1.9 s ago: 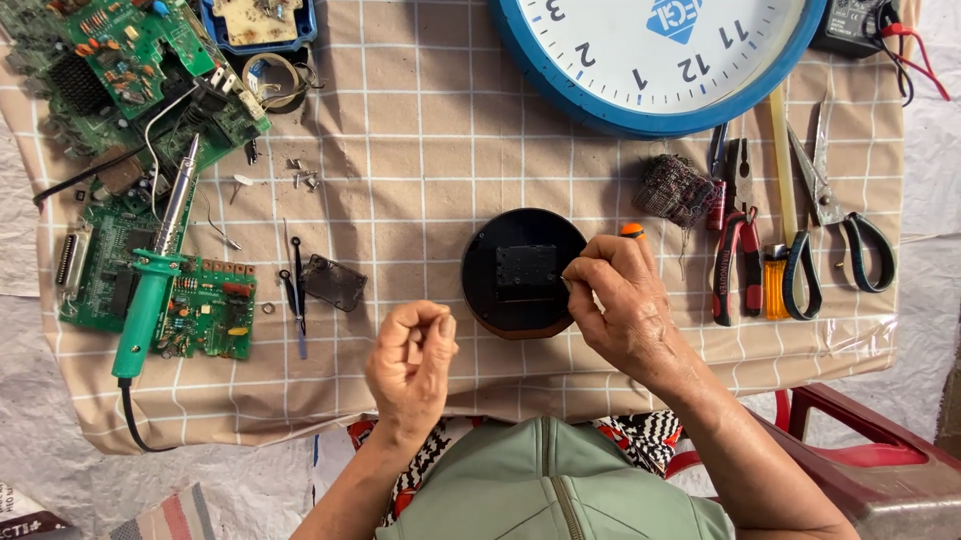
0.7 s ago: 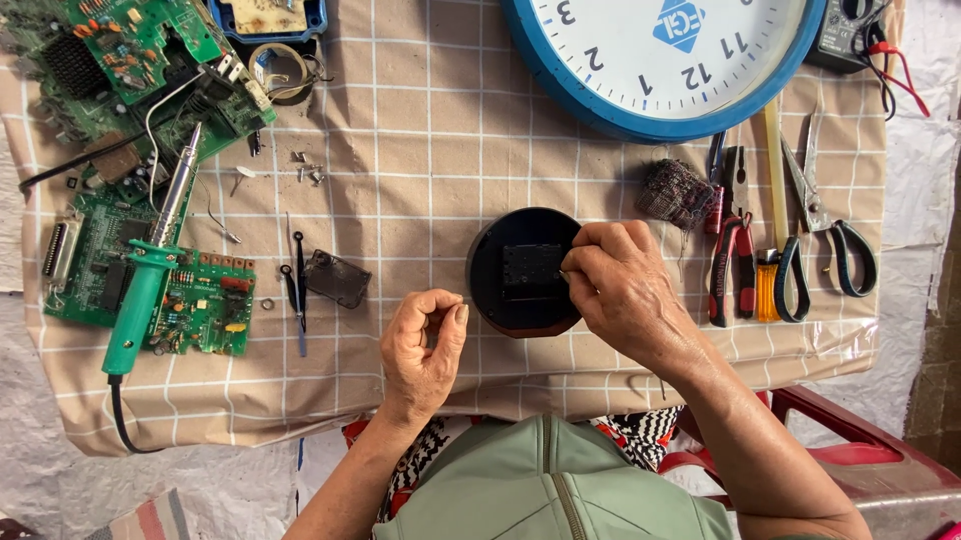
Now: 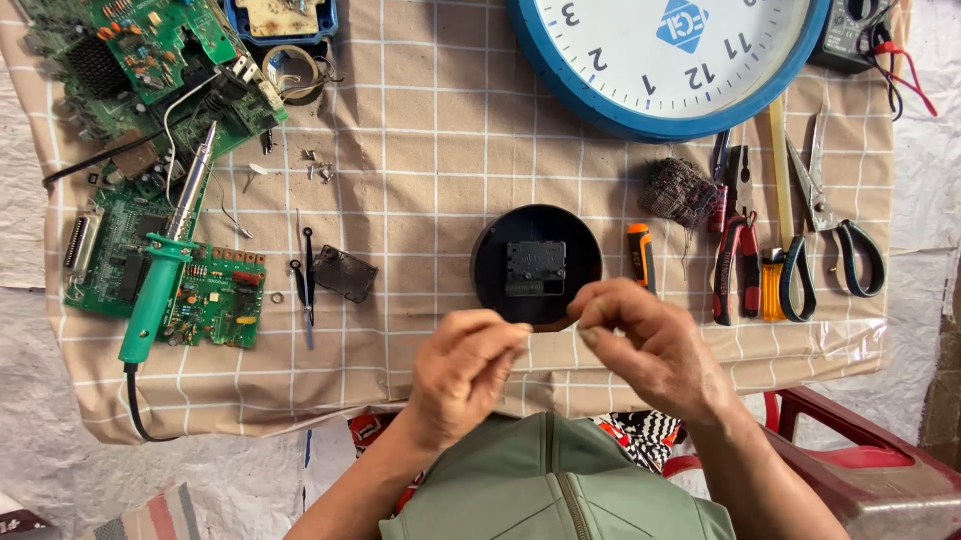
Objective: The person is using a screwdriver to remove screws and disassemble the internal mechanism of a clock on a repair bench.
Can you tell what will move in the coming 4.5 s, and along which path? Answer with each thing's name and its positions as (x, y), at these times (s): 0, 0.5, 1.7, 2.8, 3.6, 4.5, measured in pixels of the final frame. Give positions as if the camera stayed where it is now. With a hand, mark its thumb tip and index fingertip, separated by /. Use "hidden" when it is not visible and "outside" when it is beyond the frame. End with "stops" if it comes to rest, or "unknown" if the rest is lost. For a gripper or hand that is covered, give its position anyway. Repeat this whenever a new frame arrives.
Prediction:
orange and black screwdriver: (643, 270) (643, 270) (643, 270) (643, 270) (781, 360) (726, 341)
left hand: (521, 343)/(525, 332) (561, 364)/(569, 353) (533, 343)/(534, 341) (535, 346)/(542, 344) (538, 366)/(547, 367) (544, 378)/(553, 375)
right hand: (588, 335)/(584, 335) (570, 360)/(574, 370) (553, 346)/(545, 344) (624, 311)/(648, 291) (792, 353)/(788, 326) (731, 334)/(731, 312)

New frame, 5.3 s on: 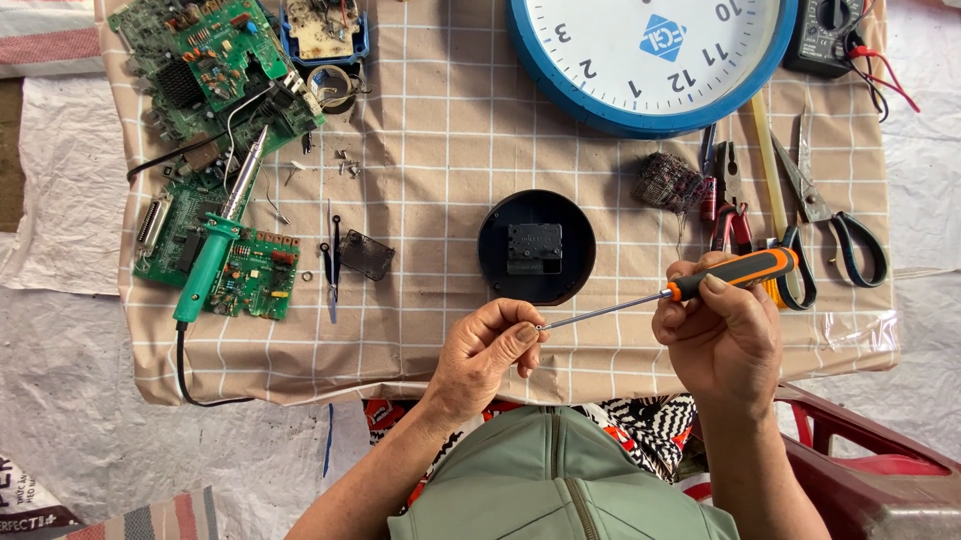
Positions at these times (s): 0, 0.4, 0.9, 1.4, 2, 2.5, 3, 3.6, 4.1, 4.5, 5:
orange and black screwdriver: (694, 285) (690, 283) (706, 265) (701, 261) (696, 260) (698, 260) (698, 260) (689, 259) (689, 259) (693, 260) (700, 260)
tiny silver screw: (541, 328) (540, 321) (563, 262) (564, 247) (563, 248) (564, 247) (564, 250) (559, 249) (560, 251) hidden hidden
left hand: (532, 329)/(543, 327) (527, 322)/(535, 322) (511, 307)/(513, 303) (510, 305)/(511, 301) (520, 307)/(518, 299) (528, 309)/(525, 300) (534, 293)/(530, 286) (536, 292)/(537, 282) (570, 269)/(565, 239) (565, 269)/(568, 245) (561, 262)/(568, 246)
right hand: (707, 286)/(706, 268) (708, 283)/(703, 263) (720, 270)/(722, 260) (705, 266)/(713, 259) (698, 264)/(709, 256) (697, 265)/(710, 256) stops

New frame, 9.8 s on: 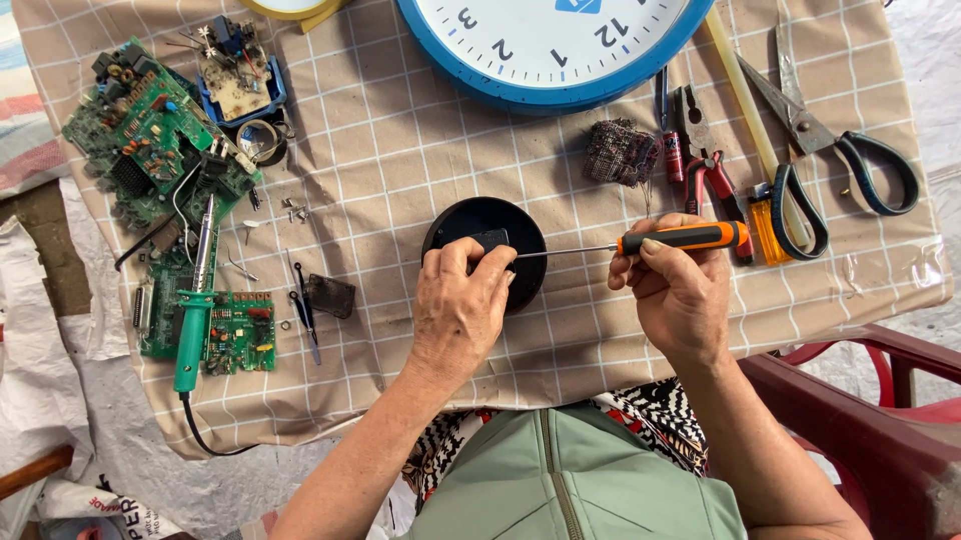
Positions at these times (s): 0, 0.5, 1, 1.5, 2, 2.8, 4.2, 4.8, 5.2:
left hand: (504, 272)/(507, 257) (502, 267)/(506, 256) (496, 272)/(491, 252) (402, 310)/(398, 305) (402, 304)/(399, 299) stops

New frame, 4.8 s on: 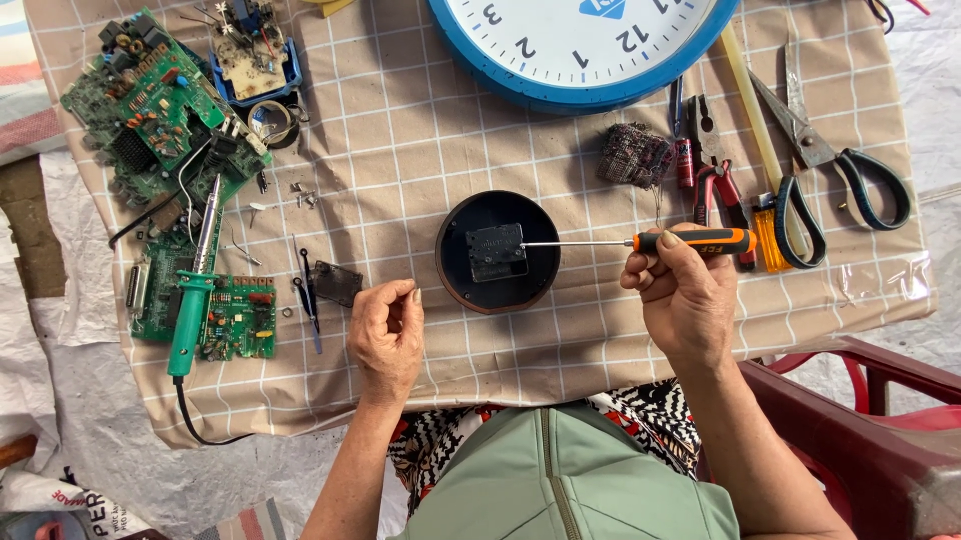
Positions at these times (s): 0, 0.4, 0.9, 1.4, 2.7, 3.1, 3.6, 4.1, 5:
orange and black screwdriver: (652, 243) (649, 247) (650, 246) (648, 245) (611, 81) (608, 90) (611, 96) stops
round black clock housing with mechanism: (499, 252) (499, 252) (499, 252) (499, 252) (465, 170) (468, 162) stops
tiny silver screw: (522, 245) (522, 249) (520, 248) (521, 247) (474, 126) (481, 148) (492, 156) stops
left hand: (411, 291)/(409, 286) (410, 290)/(408, 287) (410, 290)/(408, 285) (412, 289)/(409, 284) (448, 142)/(420, 104) (412, 122)/(414, 107) stops
right hand: (662, 239)/(669, 237) (658, 243)/(664, 241) (660, 245)/(667, 240) (660, 244)/(668, 241) (624, 73)/(639, 62) (619, 84)/(628, 67) (627, 96)/(629, 71) stops

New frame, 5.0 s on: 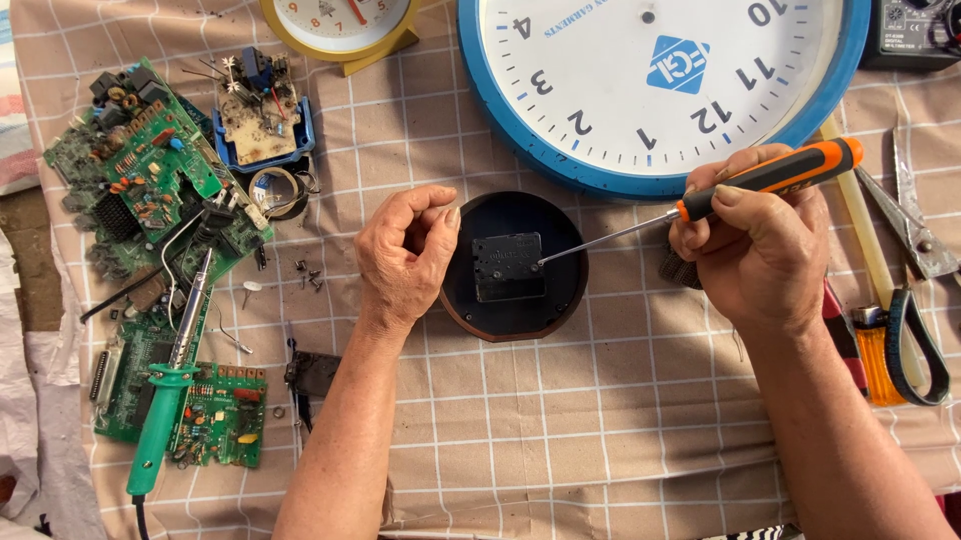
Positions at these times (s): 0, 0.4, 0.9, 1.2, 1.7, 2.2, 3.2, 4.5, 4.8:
left hand: (451, 210)/(449, 197) (452, 211)/(451, 197) (452, 212)/(450, 197) (452, 213)/(451, 200) (453, 212)/(452, 198) (452, 215)/(458, 201) (559, 291)/(540, 263) (417, 209)/(444, 206) (418, 207)/(446, 206)

